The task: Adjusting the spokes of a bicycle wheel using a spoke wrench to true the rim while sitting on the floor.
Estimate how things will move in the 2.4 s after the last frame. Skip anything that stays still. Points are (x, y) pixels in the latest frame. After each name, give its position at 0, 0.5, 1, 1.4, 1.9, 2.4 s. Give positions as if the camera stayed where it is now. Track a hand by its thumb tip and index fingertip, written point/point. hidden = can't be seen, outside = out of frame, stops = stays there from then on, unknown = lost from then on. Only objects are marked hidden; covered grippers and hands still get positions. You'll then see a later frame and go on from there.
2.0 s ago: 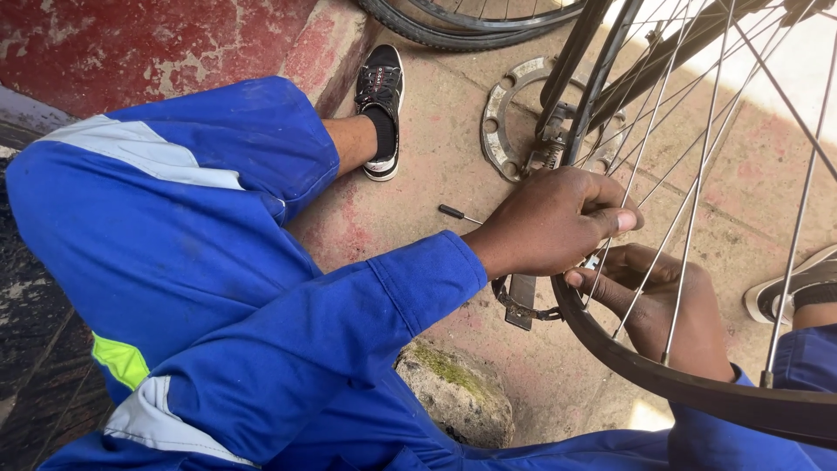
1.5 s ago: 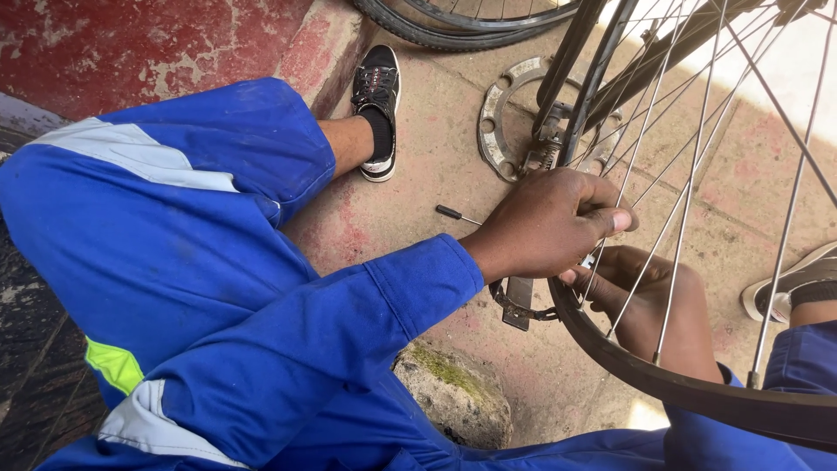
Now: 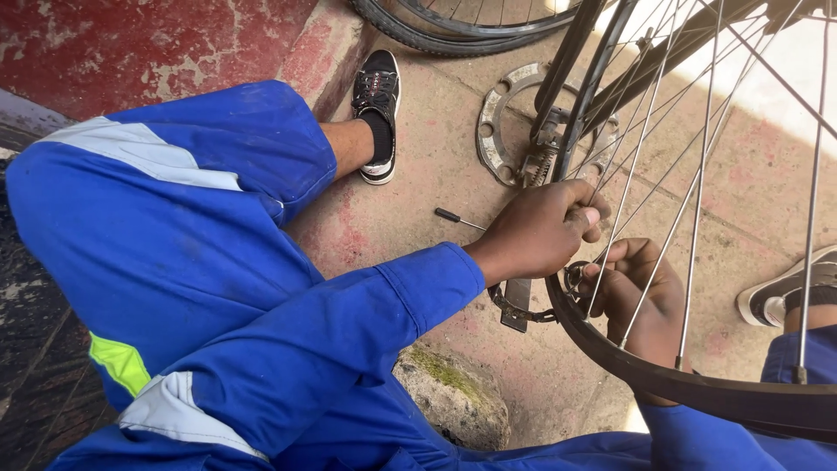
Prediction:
round metal spoke wrench: (578, 277) (606, 275) (582, 284) (581, 287) (579, 286) hidden
left hand: (587, 214)/(599, 217) (588, 227)/(604, 229) (616, 238)/(622, 237) stops
right hand: (604, 277)/(614, 254) (630, 269)/(627, 253) (600, 282)/(592, 270) (599, 286)/(599, 272) (594, 281)/(606, 268) (583, 285)/(590, 269)

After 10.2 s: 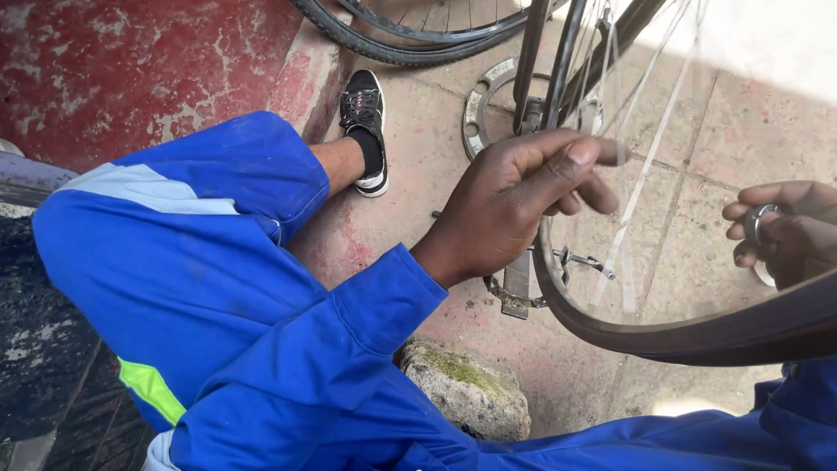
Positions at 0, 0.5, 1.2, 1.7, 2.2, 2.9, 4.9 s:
bicycle wheel with red rim tape: (680, 177) (645, 179) (644, 181) (623, 187) (636, 186) (634, 187) (653, 176)
round metal spoke wrench: (762, 226) (779, 224) (780, 224) (776, 222) (777, 224) (778, 224) hidden
left hand: (584, 157)/(620, 159) (551, 129)/(574, 139) (583, 167)/(585, 159) (600, 137)/(641, 108) (584, 150)/(600, 134) (600, 177)/(650, 174) (573, 170)/(577, 157)
right hand: (776, 219)/(755, 194) (787, 219)/(762, 191) (795, 210)/(766, 191) stops

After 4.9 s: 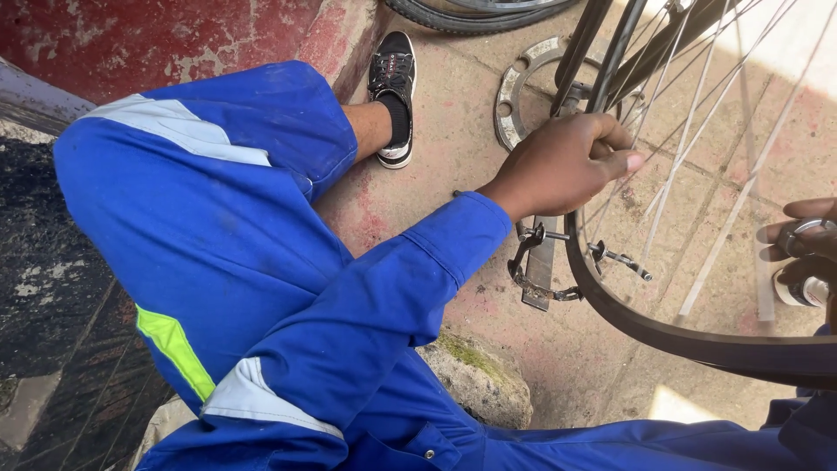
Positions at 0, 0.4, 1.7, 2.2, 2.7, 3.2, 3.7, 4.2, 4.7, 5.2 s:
round metal spoke wrench: hidden (802, 241) (631, 246) (617, 256) (633, 254) (636, 265) (649, 237) (657, 236) (630, 235) (598, 241)
left hand: (624, 162)/(625, 149) (600, 170)/(607, 132) (631, 184)/(607, 133) (643, 207)/(627, 159) (625, 179)/(637, 157) (627, 183)/(637, 163) (637, 182)/(631, 154) (627, 153)/(608, 122) (623, 165)/(638, 152) (623, 173)/(642, 156)

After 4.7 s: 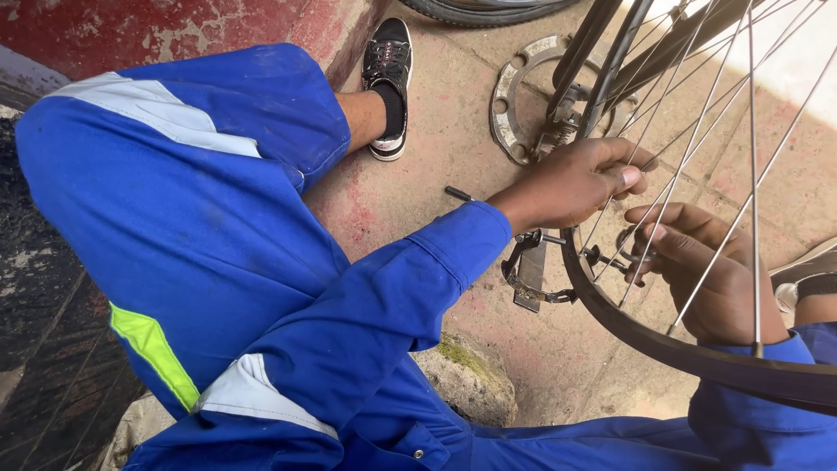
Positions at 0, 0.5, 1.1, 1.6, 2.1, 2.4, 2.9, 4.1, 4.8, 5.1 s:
bicycle wheel with red rim tape: (713, 177) (716, 179) (721, 176) (720, 175) (721, 172) (719, 175) (724, 176) outside outside outside
round metal spoke wrench: (634, 243) (601, 247) (597, 246) (595, 247) (588, 249) (636, 246) (686, 234) (789, 305) (811, 289) (801, 289)
left hand: (631, 171)/(646, 159) (630, 179)/(650, 163) (633, 179)/(655, 160) (637, 181)/(653, 161) (637, 181)/(649, 164) (633, 181)/(644, 160) (663, 194)/(619, 221) (566, 251)/(548, 244) (548, 269)/(561, 244) (548, 281)/(562, 248)
right hand: (661, 228)/(643, 220) (620, 245)/(613, 226) (612, 244)/(599, 235) (604, 250)/(594, 237) (584, 246)/(608, 242) (621, 242)/(626, 228) (688, 230)/(691, 216) (782, 308)/(807, 288) (815, 287)/(809, 265) (802, 286)/(805, 270)

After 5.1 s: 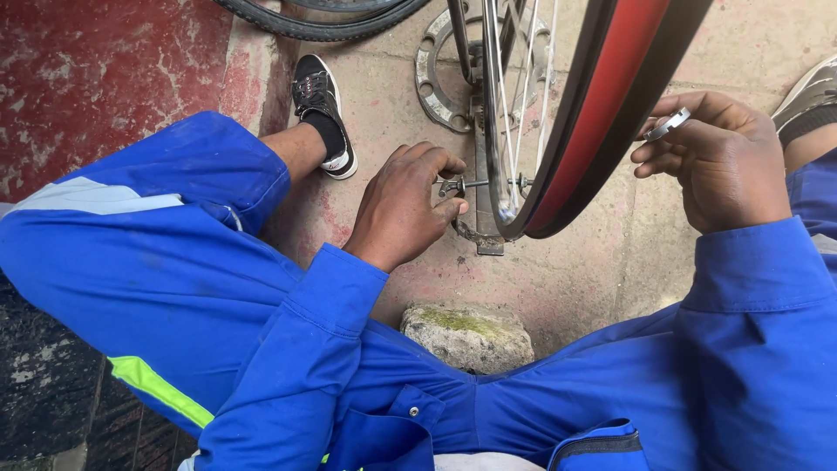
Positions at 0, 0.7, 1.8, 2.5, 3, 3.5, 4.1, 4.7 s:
bicycle wheel with red rim tape: (575, 105) (575, 105) (575, 105) (574, 95) (532, 93) (532, 93) (532, 93) (583, 90)
round metal spoke wrench: (667, 126) (660, 128) hidden hidden (638, 141) (611, 169) (606, 173) (613, 160)
left hand: (458, 208)/(457, 175) (457, 212)/(456, 177) (475, 218)/(467, 161) (517, 258)/(495, 171) (453, 192)/(463, 159) (467, 225)/(468, 169) (465, 223)/(465, 171) (484, 103)/(476, 88)
right hand: (667, 123)/(660, 108) (661, 128)/(657, 112) (654, 131)/(640, 112) (641, 133)/(631, 120) (663, 156)/(635, 115) (573, 173)/(574, 171) (565, 180)/(567, 179) (602, 168)/(592, 154)

